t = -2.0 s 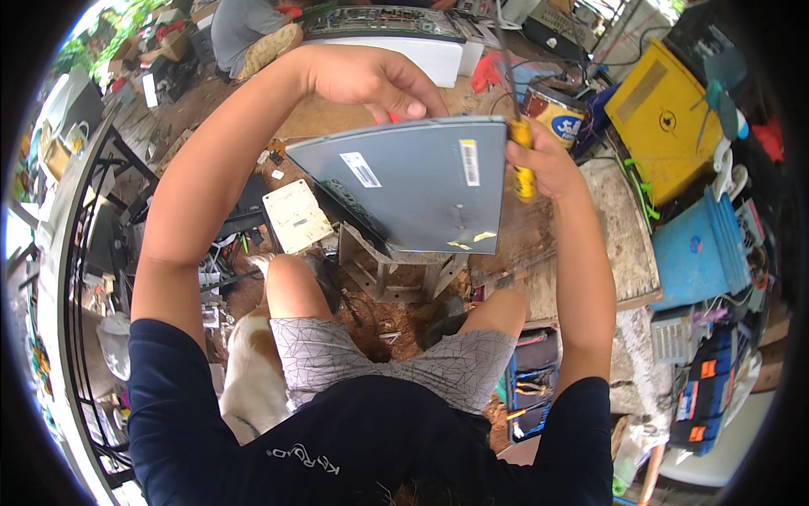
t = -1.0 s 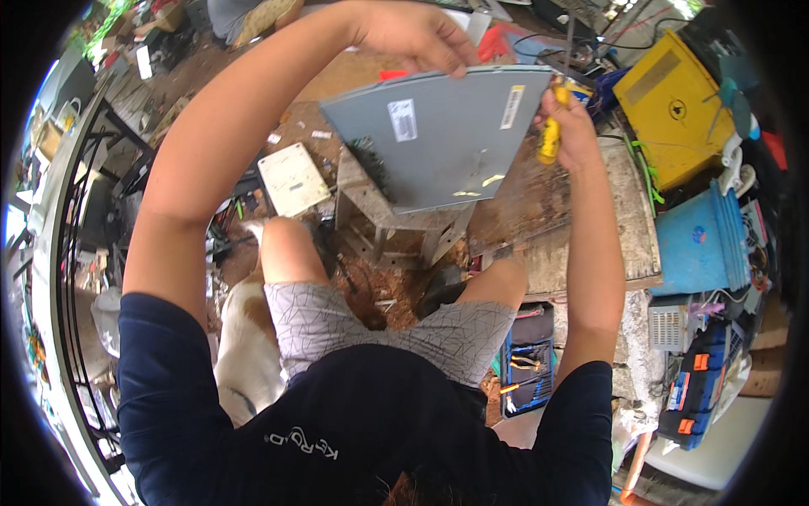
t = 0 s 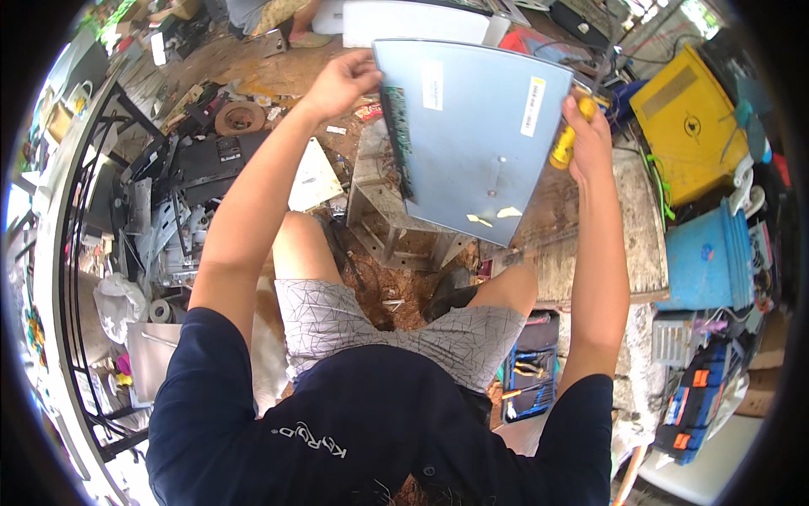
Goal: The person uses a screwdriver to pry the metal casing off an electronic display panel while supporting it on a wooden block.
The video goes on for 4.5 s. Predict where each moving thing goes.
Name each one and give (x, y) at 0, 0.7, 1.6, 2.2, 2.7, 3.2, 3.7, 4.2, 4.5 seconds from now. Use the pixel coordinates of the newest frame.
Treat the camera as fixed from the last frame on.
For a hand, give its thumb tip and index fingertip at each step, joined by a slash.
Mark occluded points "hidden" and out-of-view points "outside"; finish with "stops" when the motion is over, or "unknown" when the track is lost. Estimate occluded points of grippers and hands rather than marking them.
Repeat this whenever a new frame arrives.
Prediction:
gray metal-backed display panel: (468, 135) (495, 138) (506, 141) (477, 131) (466, 171) (458, 178) stops
long yellow-handled screwdriver: (585, 108) (611, 143) (616, 150) (563, 199) (549, 254) (511, 276) (482, 250) (489, 249) (493, 249)
left hand: (381, 74)/(381, 53) (442, 115)/(447, 101) (441, 145)/(435, 139) (488, 78)/(489, 65) (461, 136)/(474, 132) (465, 153)/(475, 149) (483, 158)/(502, 144) (506, 162)/(507, 155) (505, 161)/(505, 158)
right hand: (565, 95)/(560, 88) (603, 125)/(599, 121) (611, 135)/(603, 130) (564, 183)/(556, 176) (540, 242)/(538, 242) (505, 282)/(510, 269) (482, 257)/(482, 250) (487, 254)/(490, 247) (489, 254)/(495, 246)

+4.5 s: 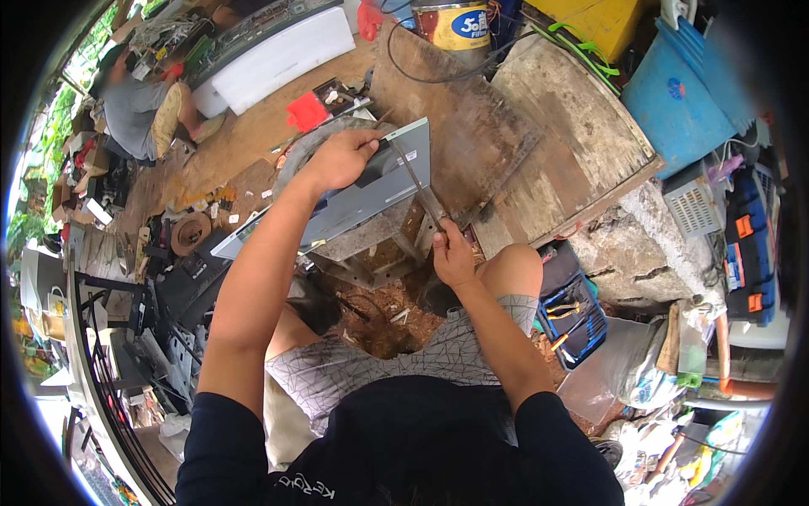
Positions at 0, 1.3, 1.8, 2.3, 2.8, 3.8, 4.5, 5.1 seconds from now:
gray metal-backed display panel: (348, 192) (330, 198) (318, 201) (295, 177) (267, 176) (298, 176) (283, 185) (284, 185)
long yellow-handled screwdriver: (439, 226) (453, 112) (450, 102) (482, 117) (468, 183) (531, 258) (474, 252) (475, 257)
left hand: (376, 144)/(381, 138) (393, 138)/(389, 130) (261, 265)/(242, 246) (209, 194)/(210, 188) (257, 107)/(246, 96) (282, 105)/(281, 94) (272, 105)/(267, 95) (281, 113)/(281, 94)
right hand: (436, 235)/(440, 222) (436, 118)/(441, 105) (436, 114)/(439, 104) (465, 126)/(467, 119) (446, 184)/(457, 171) (522, 310)/(544, 252) (491, 304)/(498, 259) (498, 309)/(502, 260)

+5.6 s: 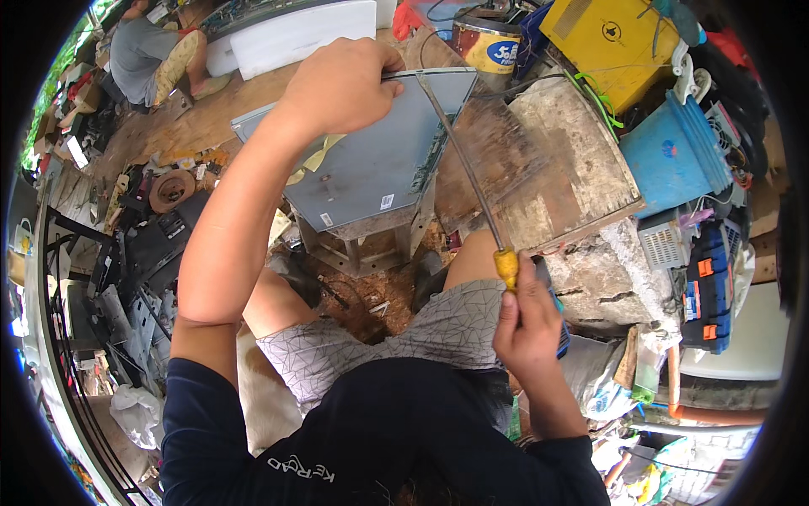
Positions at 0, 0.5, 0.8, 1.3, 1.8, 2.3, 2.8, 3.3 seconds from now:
long yellow-handled screwdriver: (504, 254) (526, 236) (526, 234) (584, 172) (590, 233) (520, 237) (531, 237) (557, 226)
left hand: (393, 83)/(390, 65) (395, 62)/(389, 63) (392, 65)/(387, 64) (385, 58)/(377, 57) (397, 61)/(388, 58) (389, 62)/(386, 57) (392, 63)/(385, 62) (400, 68)/(390, 71)
right hand: (508, 294)/(526, 252) (537, 278)/(547, 233) (537, 275)/(549, 230) (624, 217)/(617, 163) (595, 285)/(599, 230) (527, 275)/(539, 231) (538, 282)/(551, 229) (573, 273)/(575, 213)

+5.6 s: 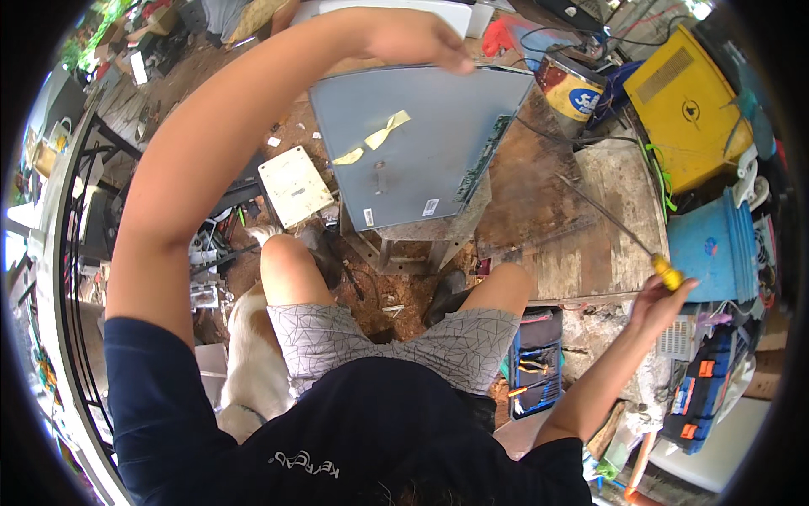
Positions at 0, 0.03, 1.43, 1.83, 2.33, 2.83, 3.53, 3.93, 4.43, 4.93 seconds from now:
gray metal-backed display panel: (411, 145) (411, 144) (439, 151) (435, 150) (436, 149) (436, 146) (426, 142) (419, 142) stops
long yellow-handled screwdriver: (657, 261) (648, 266) (582, 264) (596, 244) (601, 234) (595, 234) (612, 204) (656, 150) (605, 190) (592, 201)
left hand: (463, 77)/(454, 63) (454, 83)/(447, 64) (404, 104)/(396, 86) (396, 119)/(407, 97) (393, 117)/(407, 96) (393, 115)/(411, 91) (361, 151)/(411, 105) (355, 149)/(407, 103) (349, 125)/(389, 94) (350, 123)/(387, 91)
right hand: (696, 283)/(684, 267) (680, 290)/(669, 275) (589, 295)/(597, 261) (614, 274)/(610, 240) (613, 265)/(611, 234) (608, 265)/(608, 235) (617, 232)/(621, 197) (672, 172)/(682, 138) (605, 214)/(619, 182) (588, 222)/(602, 192)

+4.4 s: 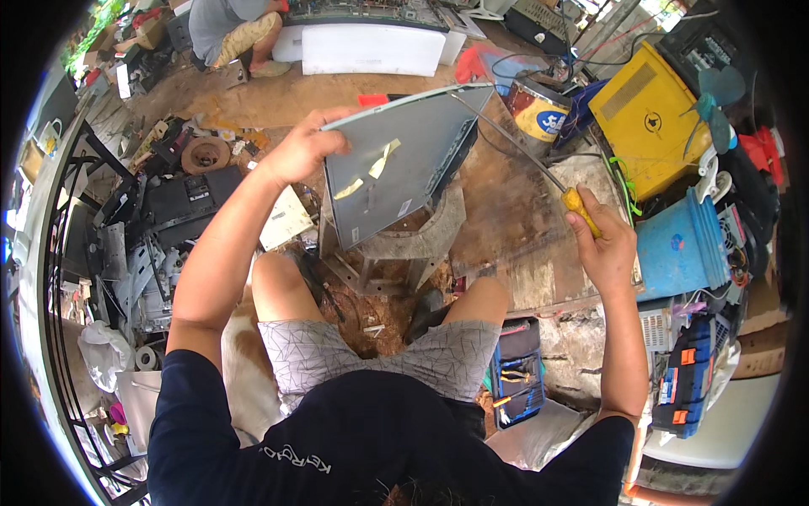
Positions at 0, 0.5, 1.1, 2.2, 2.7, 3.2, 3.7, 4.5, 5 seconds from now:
long yellow-handled screwdriver: (569, 195) (558, 206) (599, 61) (606, 71) (605, 69) (599, 149) (553, 224) (565, 225) (556, 211)
left hand: (342, 147)/(376, 119) (342, 145)/(373, 116) (356, 142)/(375, 120) (317, 94)/(349, 102) (313, 96)/(344, 115) (315, 93)/(359, 103) (331, 104)/(370, 114) (340, 117)/(381, 126) (351, 105)/(386, 114)
right hand: (570, 216)/(581, 187) (555, 225)/(566, 197) (612, 71)/(617, 69) (625, 80)/(628, 68) (625, 71)/(627, 60) (614, 160)/(614, 141) (559, 245)/(563, 208) (579, 249)/(575, 203) (561, 229)/(560, 193)

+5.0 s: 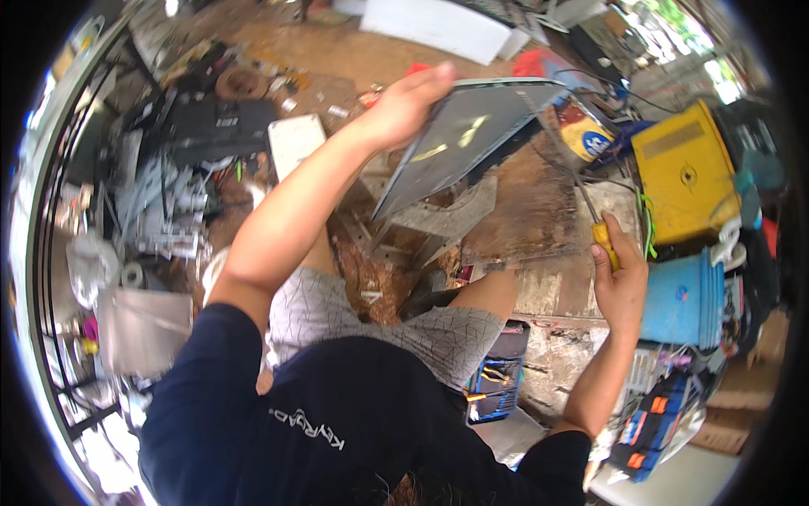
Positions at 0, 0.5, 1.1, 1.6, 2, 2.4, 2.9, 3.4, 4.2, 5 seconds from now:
gray metal-backed display panel: (468, 135) (475, 144) (462, 132) (469, 140) (496, 155) (494, 168) (498, 159) (505, 161) stops
long yellow-handled screwdriver: (599, 228) (591, 233) (563, 121) (573, 139) (595, 180) (598, 179) (609, 186) (627, 205) (609, 267) (655, 254)
left hand: (439, 65)/(465, 86) (478, 68)/(483, 89) (366, 56)/(403, 72) (405, 97)/(419, 94) (468, 91)/(480, 101) (446, 86)/(468, 107) (431, 155)/(440, 148) (472, 97)/(479, 99) (479, 100)/(476, 101) (493, 119)/(481, 110)
right hand: (599, 245)/(608, 212) (583, 251)/(589, 233) (545, 111)/(537, 105) (558, 123)/(553, 118) (583, 161)/(578, 158) (584, 157)/(583, 156) (595, 164)/(593, 162) (603, 196)/(612, 196) (608, 294)/(624, 258) (662, 297)/(673, 246)

